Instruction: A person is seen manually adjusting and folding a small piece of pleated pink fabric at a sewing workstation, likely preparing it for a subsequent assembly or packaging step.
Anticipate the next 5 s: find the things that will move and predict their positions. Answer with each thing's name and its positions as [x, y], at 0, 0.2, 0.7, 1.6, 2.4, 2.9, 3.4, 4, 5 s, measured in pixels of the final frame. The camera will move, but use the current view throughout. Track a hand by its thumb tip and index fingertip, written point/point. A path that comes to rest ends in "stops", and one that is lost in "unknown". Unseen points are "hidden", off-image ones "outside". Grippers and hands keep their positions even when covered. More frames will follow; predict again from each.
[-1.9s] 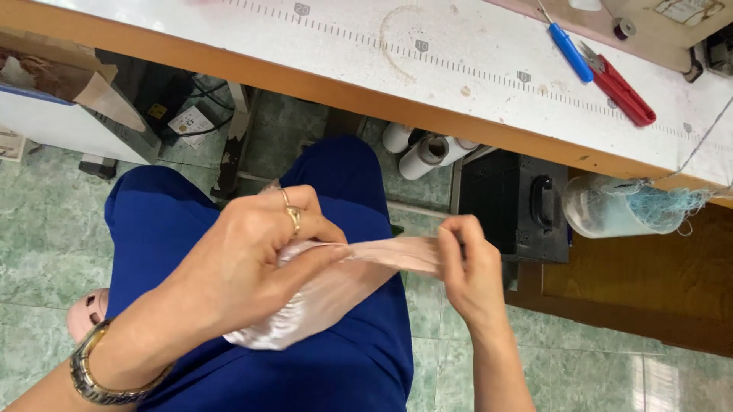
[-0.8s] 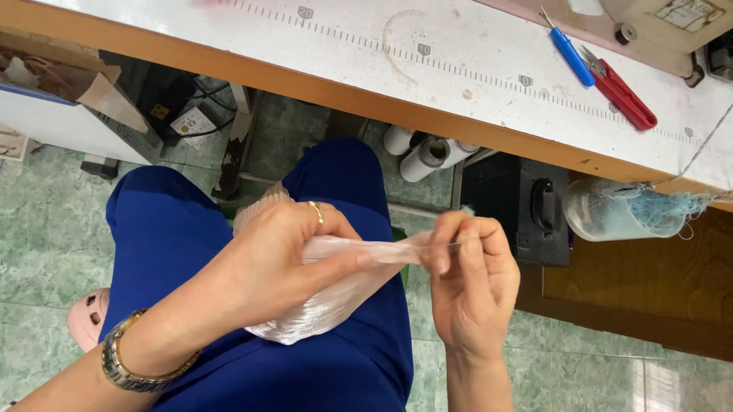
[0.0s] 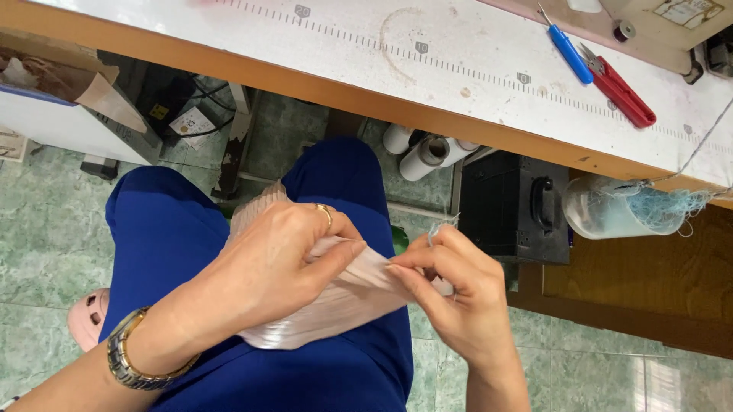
small tuft of light blue thread: [440, 228] [445, 228] [441, 227] [424, 232] [440, 236] [439, 235] [438, 234] [458, 214] [440, 234]
left hand: [356, 244]/[361, 258] [356, 248]/[352, 267] [349, 245]/[354, 264] [370, 265]/[358, 262] [355, 263]/[346, 275] [370, 259]/[367, 263] [371, 249]/[379, 265] [366, 254]/[370, 272] [371, 245]/[370, 268]
right hand: [392, 266]/[394, 268] [397, 269]/[399, 267] [396, 267]/[399, 273] [387, 265]/[393, 276] [399, 256]/[398, 265] [432, 235]/[428, 238] [384, 259]/[383, 249] [449, 244]/[439, 249] [392, 260]/[388, 263]

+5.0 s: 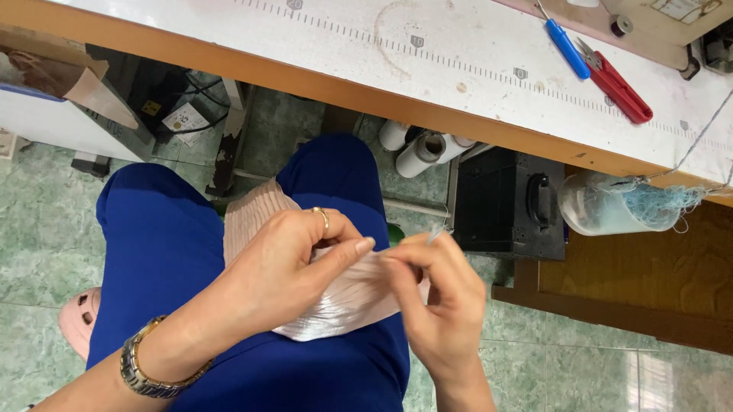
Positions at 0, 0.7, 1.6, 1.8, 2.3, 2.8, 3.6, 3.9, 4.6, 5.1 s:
pleated pink fabric strip: [326, 307] [330, 304] [334, 279] [333, 288] [334, 302] [327, 304] [338, 299] [341, 298] [341, 292] [353, 302]
small tuft of light blue thread: [436, 231] [453, 223] [449, 228] [460, 227] [454, 226] [448, 225] [435, 236] [454, 221] [467, 223] [480, 224]
left hand: [367, 242]/[366, 266] [365, 238]/[349, 274] [369, 251]/[374, 252] [365, 253]/[365, 255] [358, 243]/[358, 254] [378, 269]/[383, 253] [359, 256]/[355, 274] [344, 264]/[350, 280] [353, 259]/[348, 275] [384, 250]/[395, 260]
right hand: [388, 258]/[384, 260] [415, 252]/[418, 255] [401, 263]/[399, 262] [411, 264]/[407, 258] [443, 235]/[440, 238] [392, 259]/[387, 263] [376, 265]/[378, 260] [430, 246]/[425, 256] [427, 263]/[427, 238] [442, 243]/[437, 256]

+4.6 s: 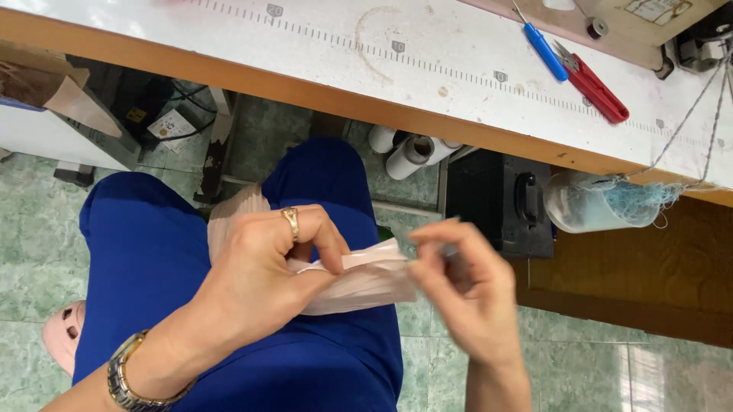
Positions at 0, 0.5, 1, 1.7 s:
pleated pink fabric strip: [326, 295] [338, 306] [346, 308] [337, 301]
left hand: [339, 262]/[332, 279] [368, 253]/[380, 262] [378, 259]/[393, 263] [355, 261]/[373, 263]
right hand: [412, 264]/[412, 239] [426, 244]/[421, 256] [398, 266]/[393, 253] [597, 225]/[583, 217]

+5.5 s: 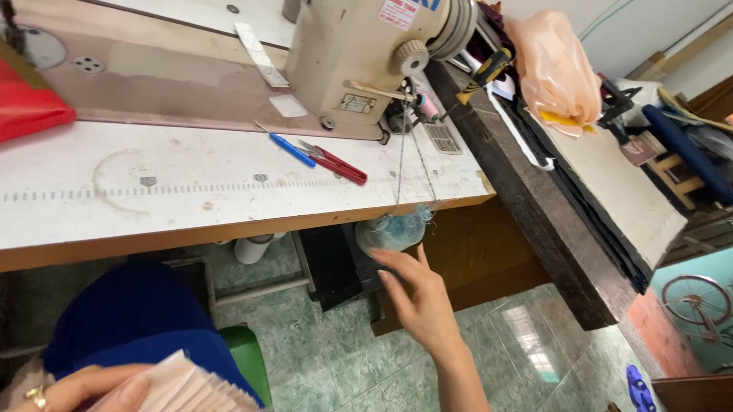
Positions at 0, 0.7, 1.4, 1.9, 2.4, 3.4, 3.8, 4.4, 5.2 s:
pleated pink fabric strip: hidden [220, 335] [160, 317] [284, 254] [328, 286] outside outside outside outside
right hand: [383, 272]/[370, 256] [256, 333]/[250, 330] [187, 326]/[189, 335] [444, 190]/[436, 112] [474, 176]/[463, 130] outside outside outside [188, 376]/[195, 378]

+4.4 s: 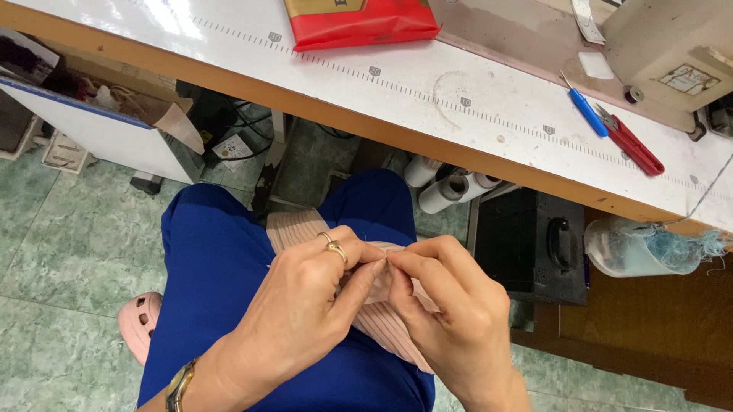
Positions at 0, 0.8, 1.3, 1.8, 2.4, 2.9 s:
pleated pink fabric strip: [378, 311] [378, 294] [376, 294] [380, 297] [389, 287] [380, 295]
left hand: [376, 264]/[384, 265] [351, 235]/[363, 241] [366, 242]/[371, 258] [370, 258]/[369, 271] [373, 264]/[359, 274] [372, 268]/[354, 287]
right hand: [400, 261]/[395, 261] [422, 261]/[423, 265] [397, 262]/[396, 268] [407, 262]/[403, 258] [442, 248]/[440, 254] [392, 276]/[385, 279]

